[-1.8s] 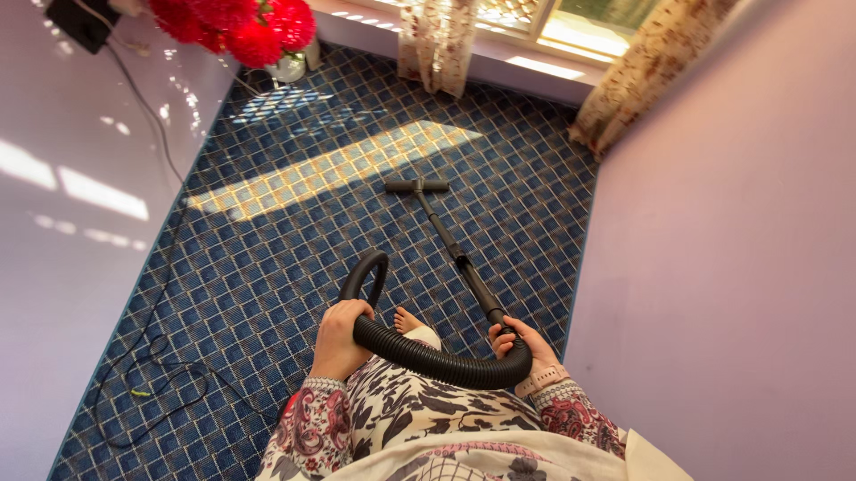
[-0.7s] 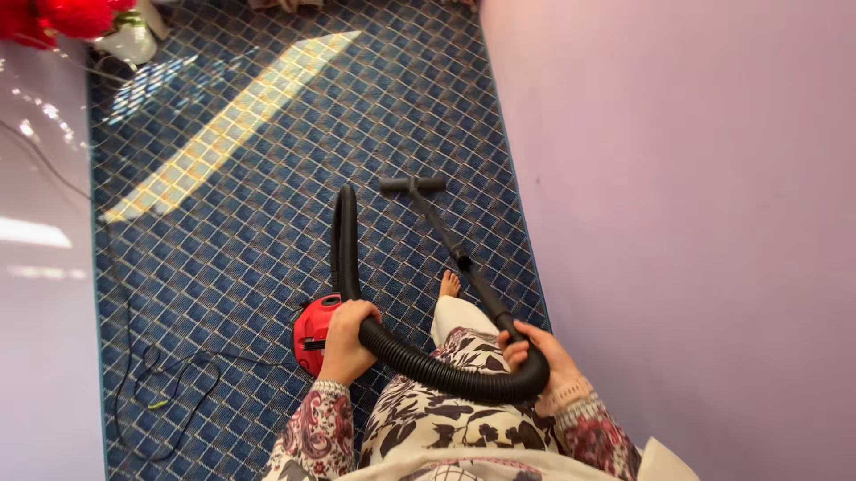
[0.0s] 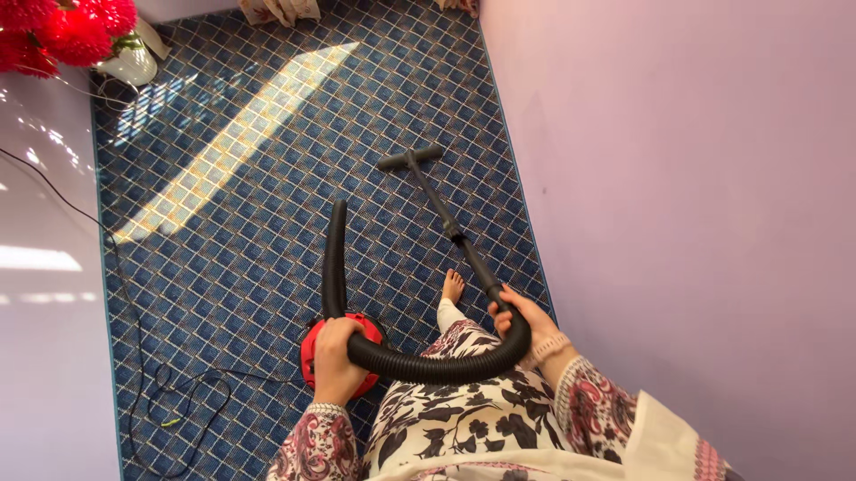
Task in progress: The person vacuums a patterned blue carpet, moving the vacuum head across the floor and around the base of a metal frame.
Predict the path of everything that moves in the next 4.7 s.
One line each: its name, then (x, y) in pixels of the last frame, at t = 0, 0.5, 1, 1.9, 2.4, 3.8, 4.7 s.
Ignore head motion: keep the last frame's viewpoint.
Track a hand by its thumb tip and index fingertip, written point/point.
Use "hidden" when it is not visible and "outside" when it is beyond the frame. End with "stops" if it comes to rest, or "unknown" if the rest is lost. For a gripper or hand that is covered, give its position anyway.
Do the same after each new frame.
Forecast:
vacuum cleaner with black wand and hose: (460, 240) (438, 128) (475, 240) (489, 221) (475, 150) (547, 212) (510, 51)
left hand: (371, 344)/(360, 334) (355, 255)/(342, 247) (375, 343)/(367, 336) (393, 307)/(383, 301) (368, 265)/(357, 254) (458, 274)/(464, 261) (438, 121)/(435, 111)
right hand: (503, 292)/(496, 286) (464, 176)/(456, 186) (509, 289)/(493, 296) (519, 276)/(509, 278) (491, 199)/(482, 209) (585, 280)/(582, 272) (540, 113)/(537, 116)

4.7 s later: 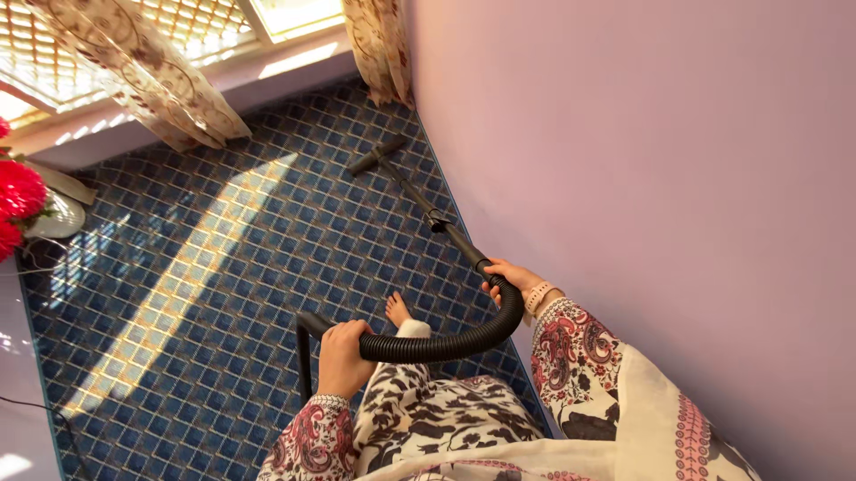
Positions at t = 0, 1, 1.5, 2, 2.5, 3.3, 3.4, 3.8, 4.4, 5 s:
vacuum cleaner with black wand and hose: (443, 224) (422, 243) (468, 356) outside outside outside outside outside outside outside
left hand: (374, 344)/(368, 337) (346, 392)/(339, 382) outside outside outside outside outside outside outside outside
right hand: (487, 269)/(486, 259) (456, 280)/(456, 269) (501, 386)/(479, 394) outside outside outside outside outside outside outside

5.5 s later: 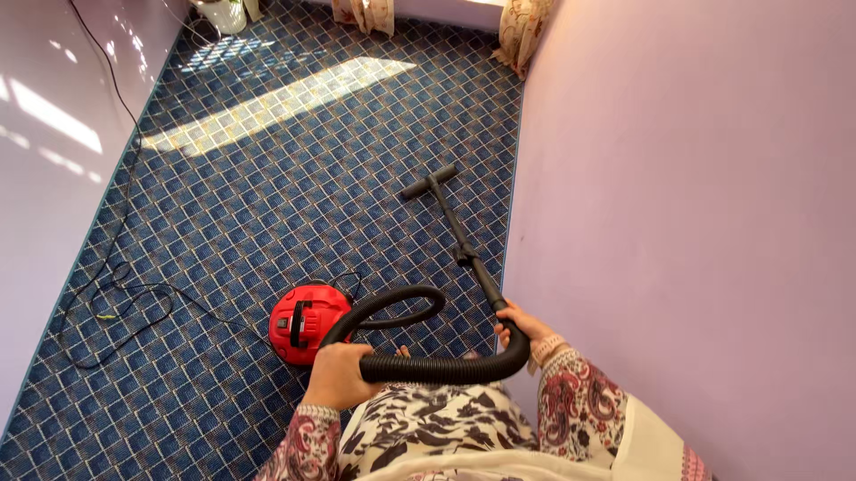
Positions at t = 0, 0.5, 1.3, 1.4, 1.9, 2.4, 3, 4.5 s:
vacuum cleaner with black wand and hose: (469, 255) (456, 131) (403, 15) outside outside outside (183, 61) (210, 29)
left hand: (384, 378)/(373, 372) (426, 239)/(412, 236) (445, 79)/(437, 88) (435, 57)/(426, 67) (391, 3)/(384, 15) outside (257, 61)/(237, 65) outside
right hand: (498, 314)/(498, 297) (494, 188)/(492, 175) (466, 27)/(449, 31) (455, 6)/(439, 13) outside outside (225, 36)/(220, 56) outside

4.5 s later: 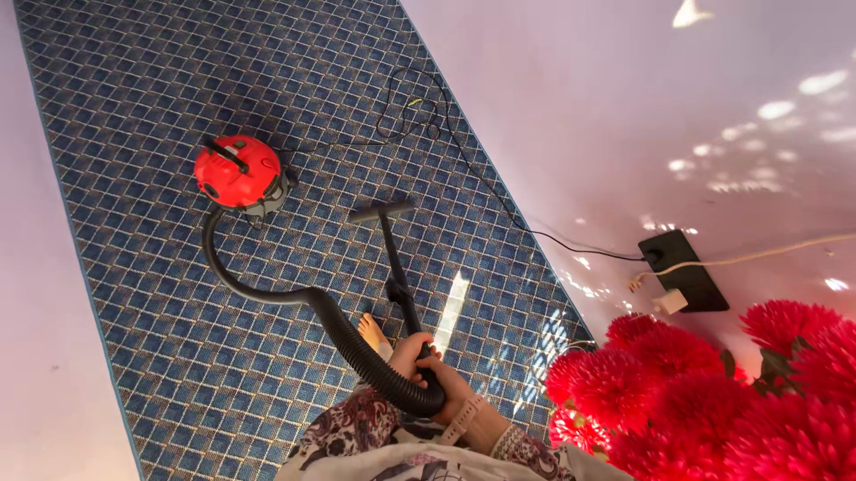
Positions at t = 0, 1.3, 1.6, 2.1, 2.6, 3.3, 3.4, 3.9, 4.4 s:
vacuum cleaner with black wand and hose: (400, 285) (401, 336) (390, 340) (375, 262) (367, 188) (335, 101) (318, 95) (273, 94) (187, 70)
left hand: (432, 337)/(432, 349) (439, 385)/(436, 403) (431, 389)/(431, 407) (351, 307)/(371, 326) (270, 273)/(304, 257) (272, 206)/(312, 188) (248, 195)/(288, 177) (175, 194)/(200, 163) outside/(27, 175)
right hand: (417, 362)/(419, 369) (418, 422)/(423, 428) (419, 436)/(421, 443) (405, 323)/(410, 326) (388, 259)/(396, 247) (376, 133)/(377, 139) (361, 119)/(356, 125) (311, 118)/(311, 123) (222, 116)/(226, 123)

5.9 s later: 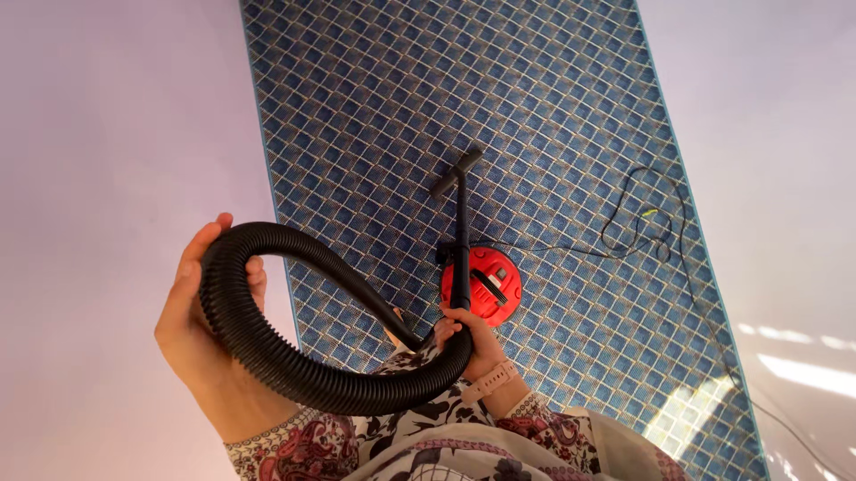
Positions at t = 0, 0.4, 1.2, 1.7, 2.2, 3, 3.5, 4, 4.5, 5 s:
vacuum cleaner with black wand and hose: (461, 251) (452, 245) (489, 121) outside outside outside outside (609, 26) (603, 20) (557, 47)
left hand: (196, 259)/(221, 223) (212, 208)/(268, 175) (362, 53)/(385, 29) outside outside outside (627, 27)/(616, 45) (582, 86)/(577, 95) (561, 68)/(557, 82) (558, 78)/(556, 98)
right hand: (449, 308)/(443, 307) (456, 298)/(451, 294) (492, 194)/(472, 180) (560, 84)/(541, 77) (541, 36)/(526, 27) outside outside (605, 85)/(631, 49) (598, 55)/(594, 72) (568, 78)/(562, 88)

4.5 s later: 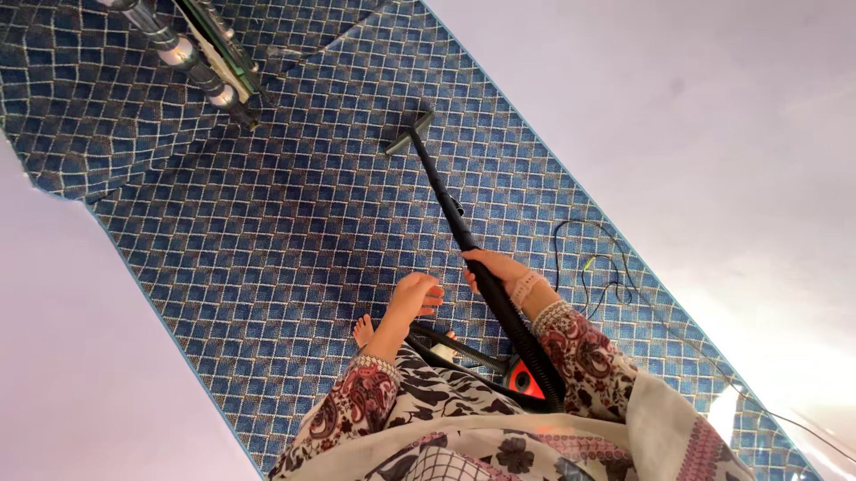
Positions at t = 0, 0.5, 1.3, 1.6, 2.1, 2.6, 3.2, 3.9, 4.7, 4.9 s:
vacuum cleaner with black wand and hose: (452, 214) (422, 248) (408, 152) (422, 145) (415, 180) (427, 239) (385, 170) (343, 61) outside outside
left hand: (434, 278)/(438, 282) (440, 251)/(448, 267) (419, 200)/(424, 203) (450, 184)/(455, 192) (447, 207)/(445, 222) (462, 252)/(465, 269) (418, 198)/(418, 211) (374, 95)/(376, 104) (408, 35)/(405, 37) (404, 25)/(403, 27)
right hand: (463, 252)/(468, 262) (441, 314)/(441, 321) (434, 304)/(436, 306) (456, 285)/(456, 282) (464, 276)/(454, 276) (465, 291)/(459, 301) (398, 216)/(406, 204) (353, 82)/(360, 86) outside/(398, 10) outside/(396, 12)

